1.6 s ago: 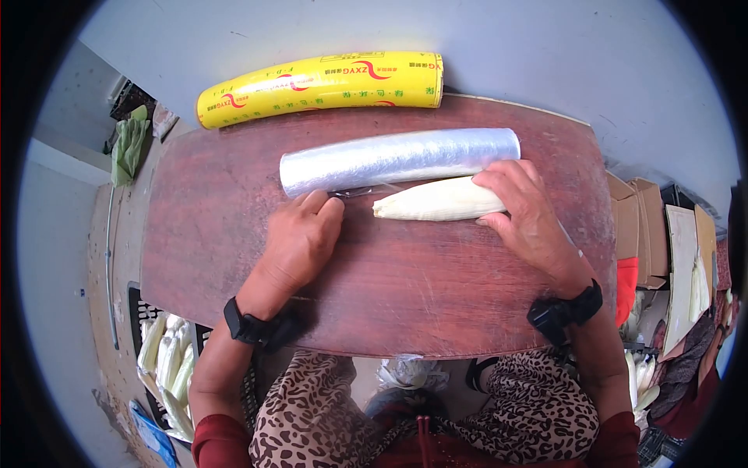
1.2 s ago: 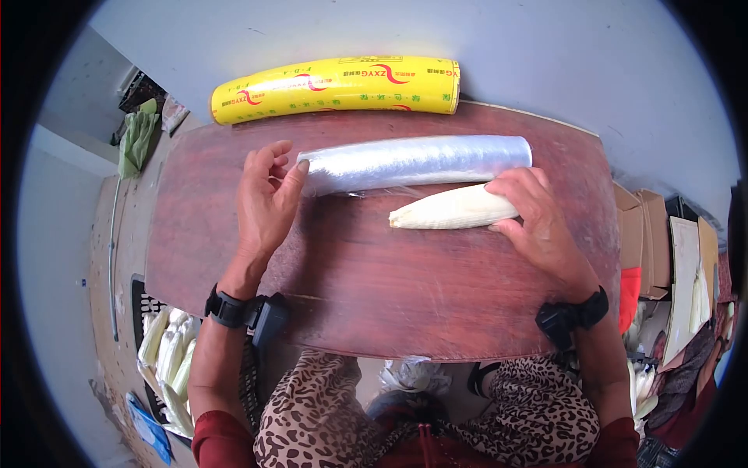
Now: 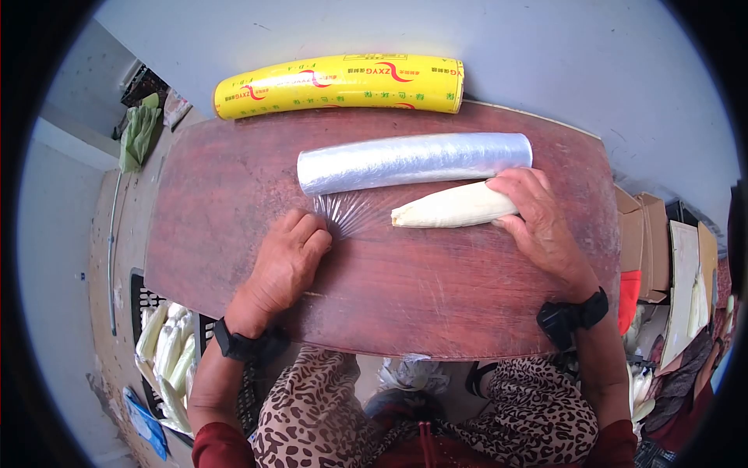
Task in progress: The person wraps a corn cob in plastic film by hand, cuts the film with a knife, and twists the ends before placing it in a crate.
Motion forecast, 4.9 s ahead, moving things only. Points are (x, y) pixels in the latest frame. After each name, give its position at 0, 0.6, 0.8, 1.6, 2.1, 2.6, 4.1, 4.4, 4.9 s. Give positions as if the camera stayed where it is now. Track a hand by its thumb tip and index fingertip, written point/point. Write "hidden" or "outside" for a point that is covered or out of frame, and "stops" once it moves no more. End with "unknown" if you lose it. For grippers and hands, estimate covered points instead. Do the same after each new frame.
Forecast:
pale husked corn cob: (458, 206) (454, 199) (465, 206) (431, 211) (431, 202) (441, 196) (433, 204) (434, 204) (425, 188)
left hand: (322, 249)/(322, 245) (321, 253)/(321, 247) (320, 253)/(320, 248) (320, 256)/(323, 249) (303, 253)/(302, 248) (382, 223)/(391, 190) (365, 224)/(377, 193) (394, 227)/(399, 188) (394, 214)/(389, 187)
right hand: (504, 221)/(496, 185) (505, 219)/(491, 181) (517, 223)/(500, 187) (484, 225)/(468, 193) (489, 210)/(464, 177) (501, 198)/(495, 166) (528, 222)/(526, 217) (523, 236)/(521, 229) (529, 242)/(522, 235)

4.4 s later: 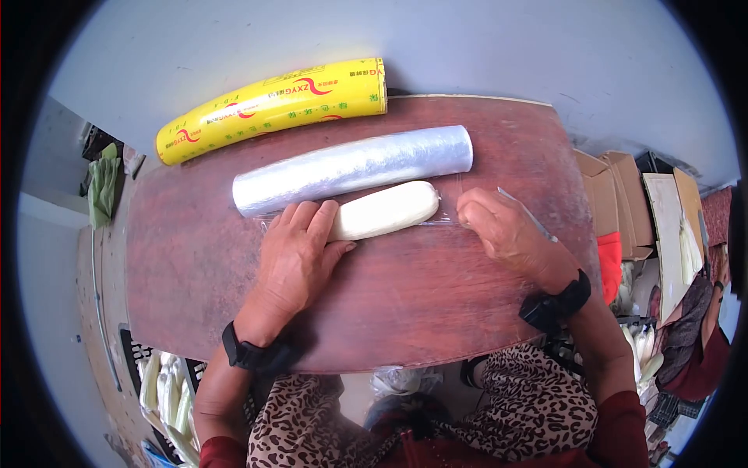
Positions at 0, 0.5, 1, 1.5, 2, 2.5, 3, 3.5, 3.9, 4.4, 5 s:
pale husked corn cob: (374, 213) (362, 199) (365, 217) (359, 213) (358, 214) (358, 214) (359, 215) (357, 251) (358, 263) (357, 262) (360, 255)
clear plastic film roll: (352, 166) (352, 166) (352, 166) (352, 166) (352, 166) (352, 166) (352, 166) (357, 200) (351, 212) (351, 212) (351, 194)
left hand: (338, 244)/(333, 205) (333, 232)/(325, 206) (334, 249)/(325, 209) (303, 256)/(290, 226) (284, 257)/(278, 252) (279, 261)/(277, 256) (278, 259)/(275, 255) (265, 278)/(257, 277) (268, 288)/(261, 286) (330, 303)/(322, 255) (328, 288)/(331, 241)
right hand: (476, 227)/(471, 221) (484, 232)/(474, 226) (486, 229)/(478, 226) (482, 227)/(478, 225) (480, 225)/(480, 223) (485, 228)/(482, 221) (416, 238)/(393, 196) (420, 263)/(405, 236) (416, 266)/(396, 247) (413, 266)/(398, 252) (399, 236)/(394, 215)

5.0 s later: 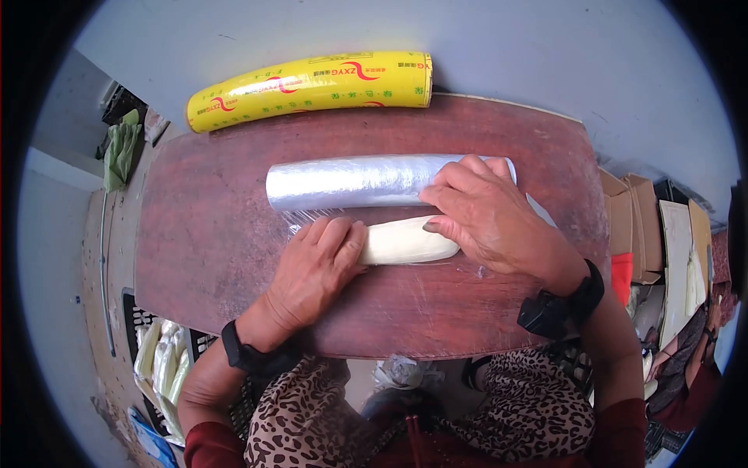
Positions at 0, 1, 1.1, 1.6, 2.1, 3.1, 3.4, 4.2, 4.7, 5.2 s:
pale husked corn cob: (388, 242) (386, 238) (385, 238) (388, 233) (396, 226) (396, 235) (395, 235) (382, 237) (394, 234) (396, 243)
left hand: (353, 271)/(365, 224) (356, 257)/(361, 230) (353, 252)/(353, 235) (374, 279)/(397, 237) (394, 264)/(406, 209) (395, 265)/(408, 223) (399, 262)/(406, 220) (276, 222)/(274, 222) (390, 264)/(394, 211) (390, 274)/(392, 222)
right hand: (435, 227)/(432, 205) (427, 258)/(414, 219) (428, 255)/(415, 220) (429, 240)/(418, 225) (476, 266)/(476, 210) (502, 218)/(509, 218) (455, 279)/(451, 262) (422, 264)/(413, 218) (429, 247)/(415, 213) (425, 259)/(423, 221)

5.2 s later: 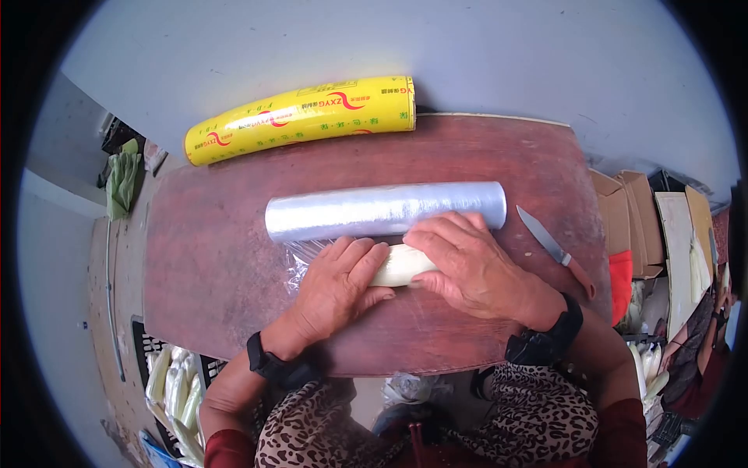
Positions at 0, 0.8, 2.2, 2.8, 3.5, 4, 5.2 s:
pale husked corn cob: (390, 266) (377, 258) (398, 265) (392, 256) (375, 252) (396, 267) (390, 268)
clear plastic film roll: (386, 209) (386, 209) (386, 209) (393, 187) (390, 170) stops
left hand: (387, 295)/(385, 247) (364, 286)/(352, 252) (396, 294)/(384, 246) (387, 287)/(385, 239) (324, 278)/(323, 242) (386, 290)/(390, 241) (383, 294)/(394, 246)
right hand: (418, 281)/(412, 244) (410, 280)/(397, 230) (422, 287)/(415, 246) (409, 243)/(420, 218) (415, 264)/(405, 238) (417, 284)/(408, 245) (566, 271)/(575, 244)

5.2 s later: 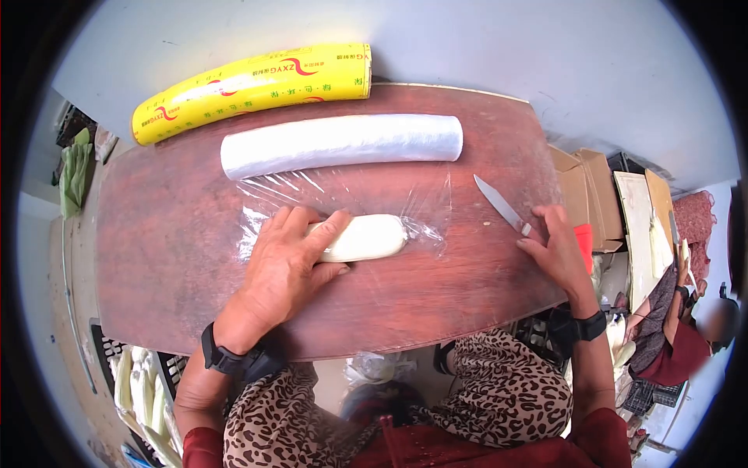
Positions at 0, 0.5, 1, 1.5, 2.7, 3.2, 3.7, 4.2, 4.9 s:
pale husked corn cob: (344, 239) (335, 243) (321, 245) (308, 246) (333, 242) (332, 244) (343, 241) (335, 242) (334, 227)
knife with pink handle: (520, 225) (513, 212) (341, 206) (320, 202) (401, 193) (553, 229) (443, 194) (345, 198) (346, 197)
left hand: (337, 268)/(347, 215) (332, 268)/(339, 214) (296, 277)/(298, 228) (292, 284)/(286, 236) (283, 268)/(297, 228) (280, 269)/(293, 229) (350, 279)/(354, 221) (345, 273)/(355, 223) (356, 256)/(351, 202)
right hand: (526, 241)/(535, 214) (518, 237)/(528, 227) (372, 211)/(366, 201) (350, 206)/(339, 197) (432, 197)/(426, 190) (573, 241)/(571, 233) (481, 204)/(476, 190) (384, 195)/(371, 192) (352, 162)/(330, 116)

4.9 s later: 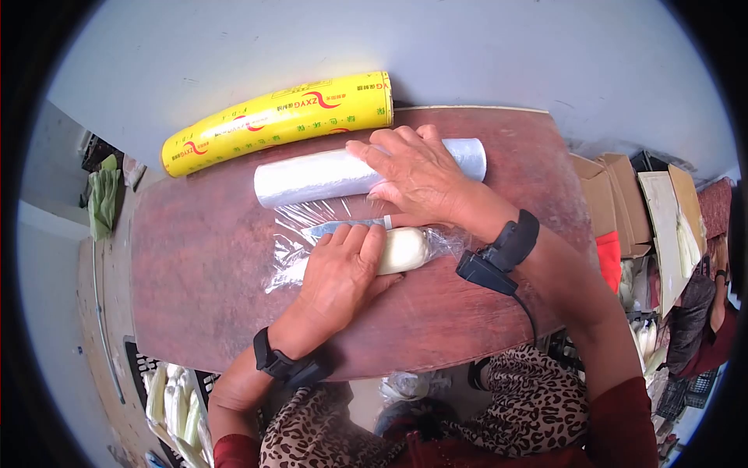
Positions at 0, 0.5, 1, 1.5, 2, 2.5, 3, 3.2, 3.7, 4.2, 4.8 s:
pale husked corn cob: (367, 255) (366, 301) (365, 322) (326, 311) (326, 327) (381, 290) (384, 274) (383, 274) (379, 276) (384, 271) (387, 283)
left hand: (389, 281)/(381, 231) (384, 328)/(389, 278) (386, 350)/(387, 301) (342, 340)/(331, 293) (341, 363)/(322, 320) (399, 323)/(381, 273) (393, 292)/(380, 254) (390, 290)/(376, 257) (390, 311)/(376, 259) (395, 304)/(376, 254) (363, 329)/(350, 274)
right hand: (381, 192)/(356, 148) (381, 200)/(353, 153) (379, 199)/(354, 154) (380, 199)/(353, 153) (382, 195)/(356, 153) (447, 289)/(433, 253) (519, 237)/(514, 228) (469, 276)/(466, 247) (491, 254)/(487, 248) (438, 283)/(430, 254) (467, 264)/(455, 258)

